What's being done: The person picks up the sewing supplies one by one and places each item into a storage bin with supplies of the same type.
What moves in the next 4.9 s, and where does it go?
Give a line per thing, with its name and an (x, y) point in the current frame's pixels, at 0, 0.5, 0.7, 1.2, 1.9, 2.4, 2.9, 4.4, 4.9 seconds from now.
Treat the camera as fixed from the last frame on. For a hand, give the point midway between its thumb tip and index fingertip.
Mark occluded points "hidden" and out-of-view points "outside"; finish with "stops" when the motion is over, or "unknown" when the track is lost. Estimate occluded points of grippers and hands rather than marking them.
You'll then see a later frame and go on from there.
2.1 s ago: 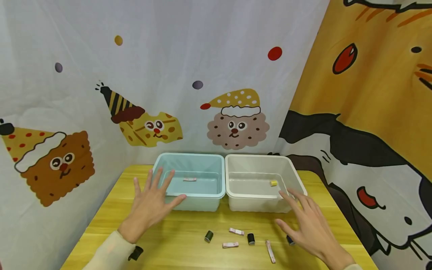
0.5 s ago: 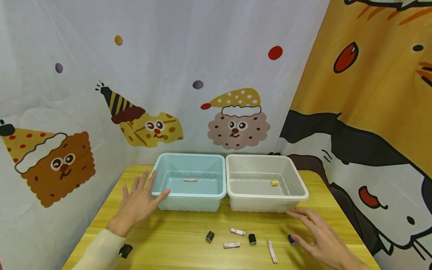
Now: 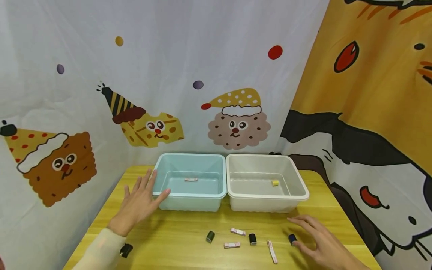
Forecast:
blue thread spool: (292, 239) (292, 239) (292, 239) (292, 239) (292, 239) (293, 241) (293, 241) (291, 225) (290, 217)
right hand: (290, 232) (290, 236) (289, 239) (290, 243) (290, 244) (291, 245) (291, 245) (290, 228) (288, 220)

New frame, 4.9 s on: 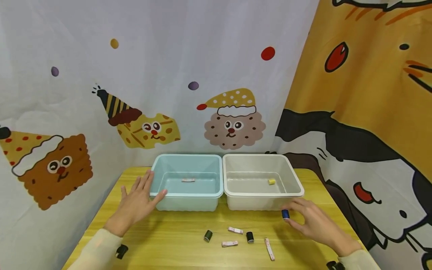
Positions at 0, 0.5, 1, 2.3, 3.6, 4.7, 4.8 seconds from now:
blue thread spool: (286, 214) (279, 202) (273, 188) (262, 163) (262, 187) stops
right hand: (284, 217) (278, 205) (271, 191) (260, 166) (261, 162) (263, 165) (263, 167)

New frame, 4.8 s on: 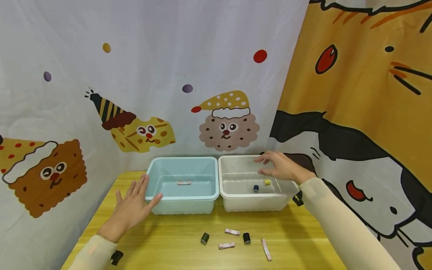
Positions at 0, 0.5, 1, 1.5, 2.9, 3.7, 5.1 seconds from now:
folded pink-white measuring tape: (266, 250) (266, 250) (266, 250) (266, 250) (266, 250) (266, 248) (264, 239)
right hand: (258, 167) (260, 175) (261, 187) (263, 204) (262, 245) (263, 251) (262, 241)

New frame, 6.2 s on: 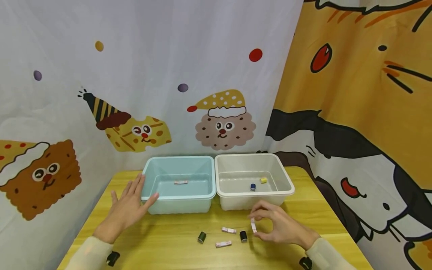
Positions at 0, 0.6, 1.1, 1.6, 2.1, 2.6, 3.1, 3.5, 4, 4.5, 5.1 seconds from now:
folded pink-white measuring tape: (254, 225) (246, 210) (237, 195) (226, 183) (215, 173) (207, 166) (200, 163) (195, 160) (192, 159) (197, 186) (197, 186)
right hand: (252, 228) (244, 213) (235, 198) (224, 185) (213, 175) (205, 167) (197, 165) (192, 163) stops

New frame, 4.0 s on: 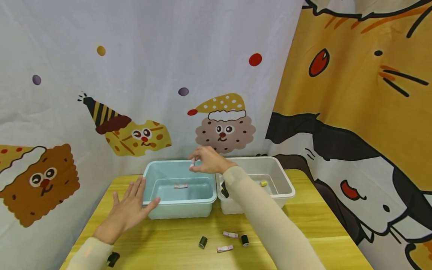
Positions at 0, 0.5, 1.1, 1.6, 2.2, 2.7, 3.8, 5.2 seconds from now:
folded pink-white measuring tape: (192, 163) (198, 190) stops
right hand: (189, 165) (191, 166) (193, 166) (193, 168) (197, 172) (202, 178) (209, 194) (229, 225)

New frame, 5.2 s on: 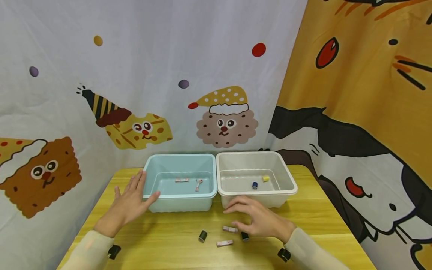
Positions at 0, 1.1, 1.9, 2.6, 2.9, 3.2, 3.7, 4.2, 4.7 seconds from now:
black thread spool: (245, 236) (245, 236) (245, 235) (246, 234) (246, 233) (246, 232) (246, 229) (246, 225) (246, 219)
right hand: (229, 220) (243, 235) (242, 239) (242, 237) (243, 236) (242, 235) (243, 231) (245, 228) (245, 222)

